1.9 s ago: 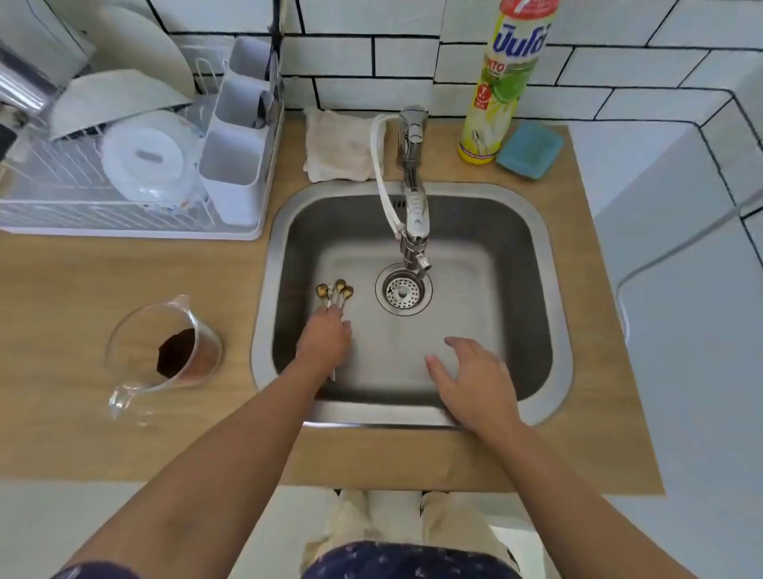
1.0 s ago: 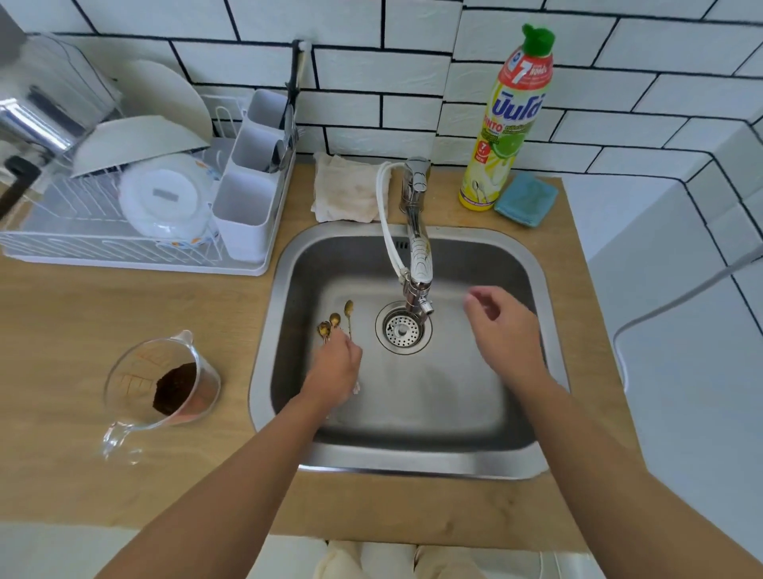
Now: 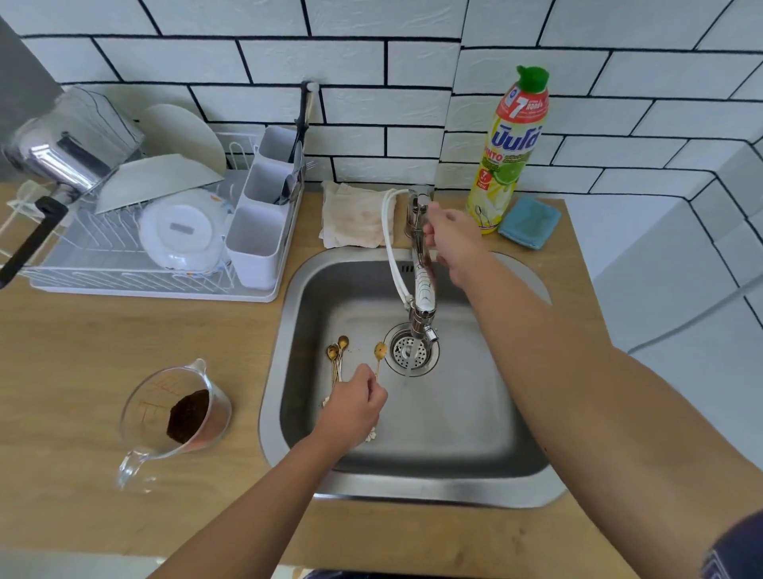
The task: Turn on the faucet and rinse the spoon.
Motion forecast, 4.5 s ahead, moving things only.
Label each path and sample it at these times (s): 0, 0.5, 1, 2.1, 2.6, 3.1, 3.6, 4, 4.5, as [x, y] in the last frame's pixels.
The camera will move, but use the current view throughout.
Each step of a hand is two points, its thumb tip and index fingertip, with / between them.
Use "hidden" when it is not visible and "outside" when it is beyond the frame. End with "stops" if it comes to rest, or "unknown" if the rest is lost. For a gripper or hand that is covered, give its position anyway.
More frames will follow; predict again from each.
small gold spoon with flower-shaped end: [376, 389] [398, 391] [400, 388] [397, 384] [393, 387] [396, 393] [429, 361] [449, 358] [434, 356]
left hand: [375, 384]/[371, 393] [399, 388]/[401, 398] [399, 390]/[395, 399] [393, 386]/[396, 406] [389, 383]/[392, 401] [397, 388]/[405, 407] [407, 367]/[409, 377] [430, 357]/[436, 364] [432, 360]/[424, 374]
right hand: [433, 204]/[424, 222] [395, 372]/[401, 360] [414, 363]/[406, 367] [401, 360]/[394, 363] [407, 352]/[395, 358] [403, 357]/[405, 367] [452, 346]/[439, 349] [471, 343]/[461, 345] [452, 342]/[443, 347]

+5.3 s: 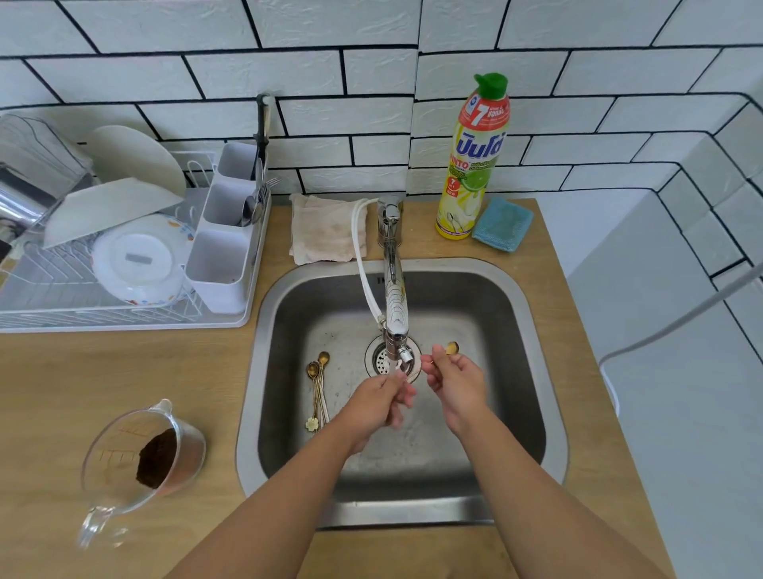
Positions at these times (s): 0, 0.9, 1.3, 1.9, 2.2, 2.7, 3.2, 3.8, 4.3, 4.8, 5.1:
small gold spoon with flower-shaped end: [420, 365] [402, 378] [387, 391] [387, 383] [384, 395] [380, 403] [381, 395] [374, 398] [372, 401] [372, 405] [373, 408]
left hand: [402, 369]/[413, 395] [387, 400]/[395, 405] [384, 396]/[382, 408] [381, 395]/[382, 415] [380, 398]/[378, 419] [382, 398]/[381, 427] [374, 393]/[371, 425] [372, 389]/[356, 428] [368, 403]/[369, 426] [368, 406]/[367, 429] [366, 415]/[370, 433]
right hand: [433, 349]/[429, 356] [387, 378]/[384, 381] [385, 380]/[385, 385] [383, 375]/[383, 379] [388, 370]/[391, 377] [383, 377]/[384, 385] [380, 383]/[379, 390] [373, 380]/[388, 366] [378, 378]/[384, 380] [394, 369]/[387, 384] [397, 371]/[382, 378]

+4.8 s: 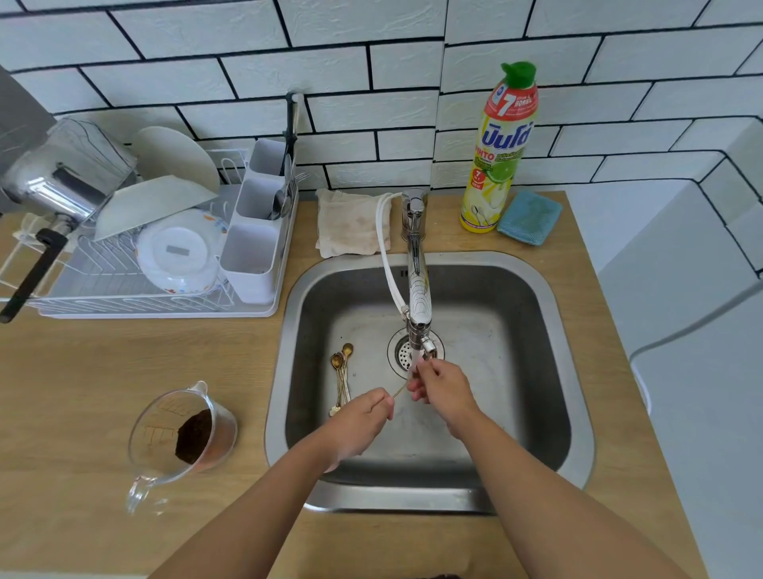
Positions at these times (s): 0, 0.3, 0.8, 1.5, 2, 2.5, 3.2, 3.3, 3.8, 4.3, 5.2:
small gold spoon with flower-shaped end: [395, 395] [395, 398] [388, 392] [396, 395] [392, 392] [404, 385] [437, 359] [440, 356] [439, 362] [440, 361] [426, 368]
left hand: [390, 396]/[389, 418] [389, 404]/[392, 422] [383, 403]/[390, 421] [395, 400]/[397, 423] [390, 398]/[398, 414] [400, 386]/[404, 405] [428, 362]/[424, 376] [420, 357]/[426, 364] [423, 359]/[431, 386] [420, 369]/[432, 380] [419, 373]/[426, 392]
right hand: [417, 361]/[409, 375] [420, 363]/[404, 369] [412, 355]/[403, 367] [417, 358]/[405, 367] [403, 371]/[405, 369] [409, 369]/[406, 377] [447, 351]/[442, 356] [449, 347]/[445, 351] [447, 348]/[442, 358] [449, 347]/[445, 351] [428, 357]/[425, 359]

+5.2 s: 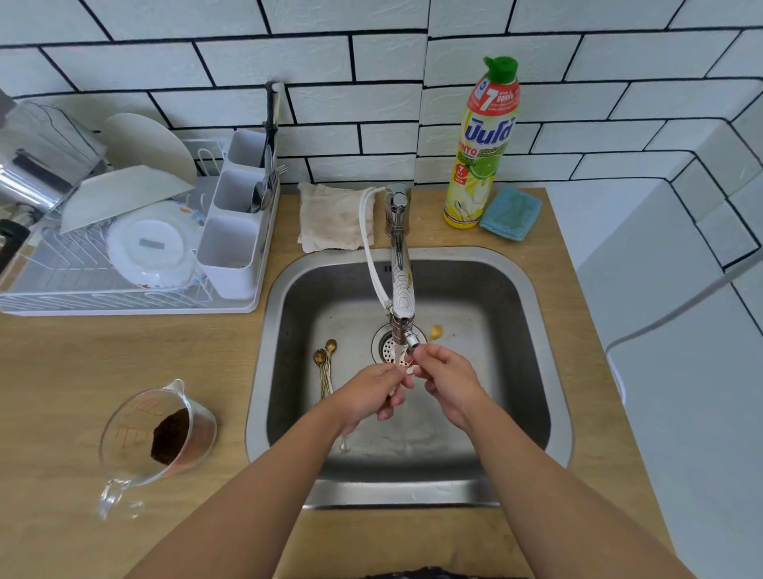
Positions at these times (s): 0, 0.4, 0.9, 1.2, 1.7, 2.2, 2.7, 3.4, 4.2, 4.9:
small gold spoon with flower-shaped end: [410, 363] [387, 379] [386, 383] [387, 381] [387, 384] [385, 386] [378, 386] [373, 384] [381, 391] [377, 389]
left hand: [402, 368]/[410, 386] [378, 387]/[387, 400] [378, 389]/[374, 400] [383, 379]/[385, 399] [384, 384]/[390, 410] [381, 385]/[369, 415] [370, 388]/[380, 410] [366, 388]/[378, 400] [376, 398]/[380, 418] [377, 394]/[380, 414]
right hand: [412, 352]/[409, 354] [399, 360]/[400, 365] [394, 364]/[390, 370] [386, 368]/[386, 372] [395, 365]/[391, 368] [391, 365]/[403, 357] [386, 360]/[390, 369] [398, 352]/[389, 351] [386, 365]/[390, 371] [389, 358]/[387, 365]

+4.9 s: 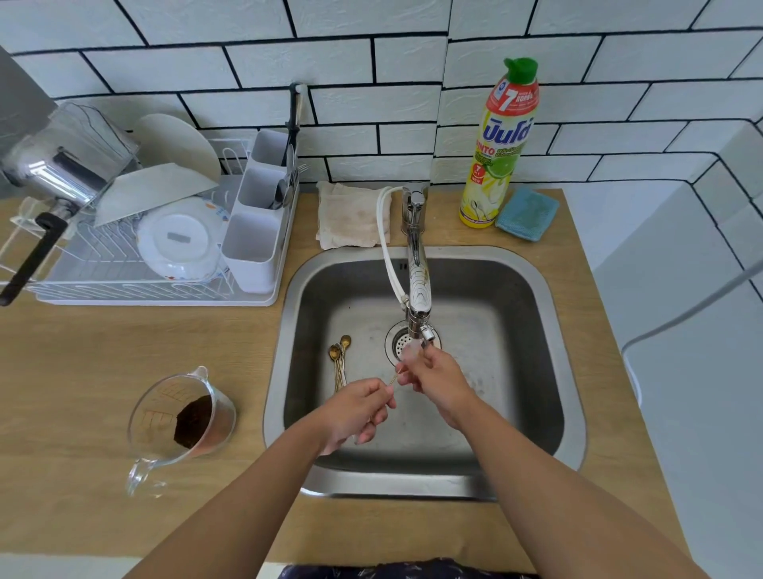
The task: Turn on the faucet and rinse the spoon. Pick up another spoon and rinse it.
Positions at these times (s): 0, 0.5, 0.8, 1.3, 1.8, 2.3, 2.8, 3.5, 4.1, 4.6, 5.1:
small gold spoon with flower-shaped end: [391, 383] [397, 386] [413, 358] [458, 354] [465, 366] [475, 375] [445, 369] [432, 364] stops
small gold spoon with flower-shaped end: [340, 371] [340, 371] [340, 371] [340, 371] [338, 363] [344, 379] [408, 390] [400, 393] [402, 390] [402, 392] [399, 386]
left hand: [392, 388]/[393, 408] [394, 390]/[399, 410] [397, 370]/[405, 373] [439, 373]/[430, 379] [341, 381]/[335, 365] [330, 379]/[332, 373] [402, 393]/[405, 407] [398, 386]/[395, 407] [406, 385]/[409, 406] [403, 386]/[406, 407] [397, 379]/[402, 396]
right hand: [403, 353]/[401, 360] [412, 349]/[406, 361] [415, 347]/[408, 356] [454, 333]/[446, 341] [461, 339]/[450, 346] [471, 346]/[458, 359] [407, 363]/[418, 350] [416, 347]/[404, 355] [416, 342]/[406, 361] [416, 343]/[404, 354] [420, 340]/[412, 352]

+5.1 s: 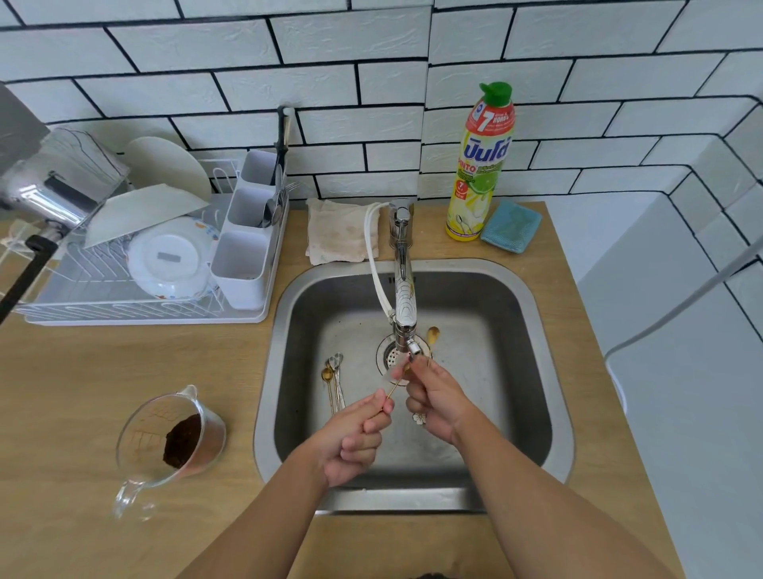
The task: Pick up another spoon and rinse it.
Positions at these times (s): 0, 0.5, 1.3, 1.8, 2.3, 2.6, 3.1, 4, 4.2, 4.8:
small gold spoon with flower-shaped end: [427, 376] [425, 379] [425, 377] [422, 380] [460, 361] [454, 361] [458, 359] [452, 360] [450, 362] [434, 372]
small gold spoon with flower-shaped end: [386, 400] [387, 397] [380, 389] [391, 383] [429, 352] [424, 354] [428, 352] [429, 355] [427, 357] [408, 365]
left hand: [386, 392]/[391, 409] [387, 395]/[392, 417] [379, 383]/[387, 397] [392, 386]/[399, 397] [416, 358]/[406, 384] [411, 356]/[410, 383] [419, 367]/[410, 389] [412, 363]/[413, 385] [411, 363]/[407, 388] [401, 371]/[410, 394]
right hand: [408, 353]/[401, 365] [394, 369]/[397, 378] [401, 361]/[400, 363] [395, 368]/[391, 374] [436, 340]/[432, 352] [430, 340]/[431, 355] [431, 339]/[429, 354] [423, 347]/[422, 354] [421, 346]/[420, 355] [404, 359]/[406, 368]

